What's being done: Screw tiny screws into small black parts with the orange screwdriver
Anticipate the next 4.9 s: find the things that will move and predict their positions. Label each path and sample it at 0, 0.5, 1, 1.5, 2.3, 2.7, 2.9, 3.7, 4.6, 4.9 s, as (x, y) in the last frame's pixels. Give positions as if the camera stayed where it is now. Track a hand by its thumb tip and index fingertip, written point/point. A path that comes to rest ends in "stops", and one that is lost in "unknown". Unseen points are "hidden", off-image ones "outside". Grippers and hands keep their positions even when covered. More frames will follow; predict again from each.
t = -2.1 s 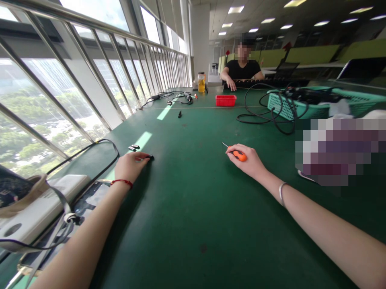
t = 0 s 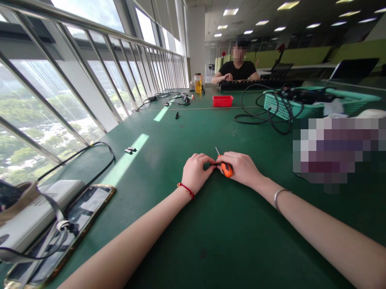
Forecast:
orange and black screwdriver: (224, 165) (225, 166) (234, 153) (244, 142) (240, 146) (232, 140) (230, 143) (232, 142) (236, 146) (234, 145)
right hand: (221, 166)/(218, 166) (221, 167)/(218, 165) (228, 157)/(225, 152) (238, 137)/(244, 144) (232, 141)/(239, 149) (231, 135)/(235, 133) (225, 130)/(236, 143) (233, 134)/(235, 139) (234, 130)/(239, 136) (232, 134)/(236, 134)

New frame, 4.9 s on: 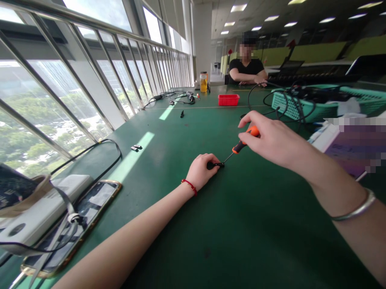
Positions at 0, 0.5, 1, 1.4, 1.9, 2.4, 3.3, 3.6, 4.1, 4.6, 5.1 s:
right hand: (239, 133)/(243, 133) (236, 131)/(243, 138) (236, 136)/(237, 130) (240, 134)/(239, 131) (236, 134)/(237, 127) (233, 132)/(240, 138) (233, 135)/(237, 134) (231, 134)/(239, 136) (231, 134)/(237, 135) (233, 136)/(235, 128) (230, 136)/(236, 127)

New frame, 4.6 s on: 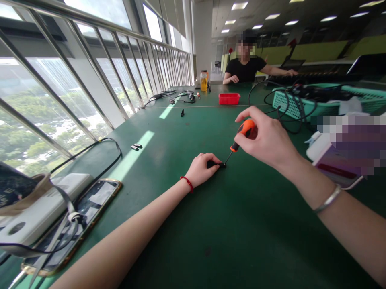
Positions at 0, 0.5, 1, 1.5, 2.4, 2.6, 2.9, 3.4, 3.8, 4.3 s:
right hand: (234, 134)/(237, 127) (231, 135)/(237, 125) (230, 131)/(240, 132) (231, 133)/(239, 135) (233, 136)/(234, 124) (232, 131)/(238, 127) (236, 134)/(237, 128) (232, 131)/(240, 135) (231, 133)/(238, 136) (234, 135)/(237, 129)

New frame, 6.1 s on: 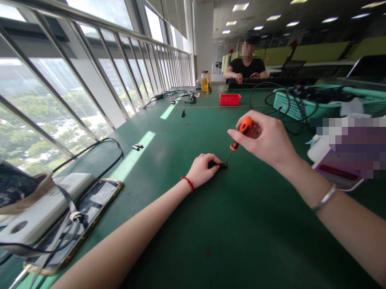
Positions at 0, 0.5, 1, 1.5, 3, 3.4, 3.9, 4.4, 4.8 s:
orange and black screwdriver: (238, 140) (243, 145) (241, 143) (239, 141) (233, 145) (233, 145) (232, 142) (235, 148) (234, 142)
right hand: (232, 134)/(239, 133) (235, 131)/(241, 134) (234, 134)/(238, 132) (236, 135)/(240, 133) (228, 145)/(229, 135) (228, 146)/(228, 134) (225, 147)/(227, 131) (221, 149)/(227, 135) (229, 138)/(233, 135)

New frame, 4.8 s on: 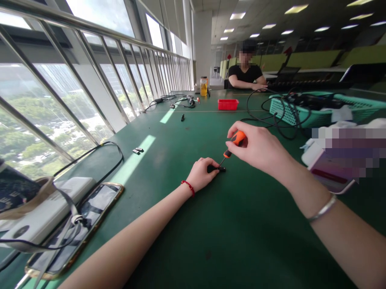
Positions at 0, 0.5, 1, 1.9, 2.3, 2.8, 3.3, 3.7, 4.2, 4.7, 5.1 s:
orange and black screwdriver: (232, 148) (230, 142) (232, 142) (230, 141) (231, 141) (230, 142) (225, 147) (239, 165) (238, 166) (242, 166) (241, 177)
left hand: (217, 171)/(219, 169) (217, 171)/(218, 169) (218, 171)/(218, 169) (217, 170)/(218, 169) (216, 170)/(218, 168) (216, 170)/(218, 168) (216, 170)/(218, 168) (215, 170)/(218, 168) (216, 169)/(219, 166) stops
right hand: (227, 144)/(231, 141) (225, 131)/(229, 136) (226, 128)/(232, 136) (227, 130)/(228, 133) (227, 131)/(227, 131) (224, 135)/(225, 132) (215, 139)/(212, 141) (226, 161)/(224, 162) (223, 168)/(223, 168) (226, 168)/(225, 167) (224, 179)/(224, 179)

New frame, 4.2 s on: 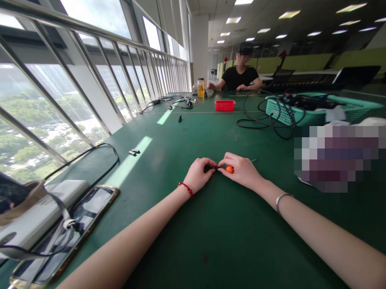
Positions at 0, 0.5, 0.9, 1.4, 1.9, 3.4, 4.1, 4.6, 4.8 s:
orange and black screwdriver: (236, 167) (239, 166) (238, 177) (242, 175) (238, 179) (251, 164) stops
small black plastic part: (214, 168) (216, 167) (215, 169) (215, 168) (215, 168) (216, 167) (144, 160) stops
thin black plastic part: hidden hidden (218, 177) (213, 181) (215, 179) (217, 173) (143, 163) stops
left hand: (213, 170)/(216, 167) (213, 170)/(216, 162) (207, 172)/(214, 165) (211, 183)/(211, 179) (213, 179)/(213, 180) (217, 176)/(217, 175) (144, 164)/(141, 164) stops
right hand: (220, 169)/(220, 169) (223, 168)/(222, 168) (222, 180)/(222, 180) (224, 176)/(220, 175) (221, 184)/(219, 181) (234, 163)/(235, 160) (233, 165)/(234, 163) stops

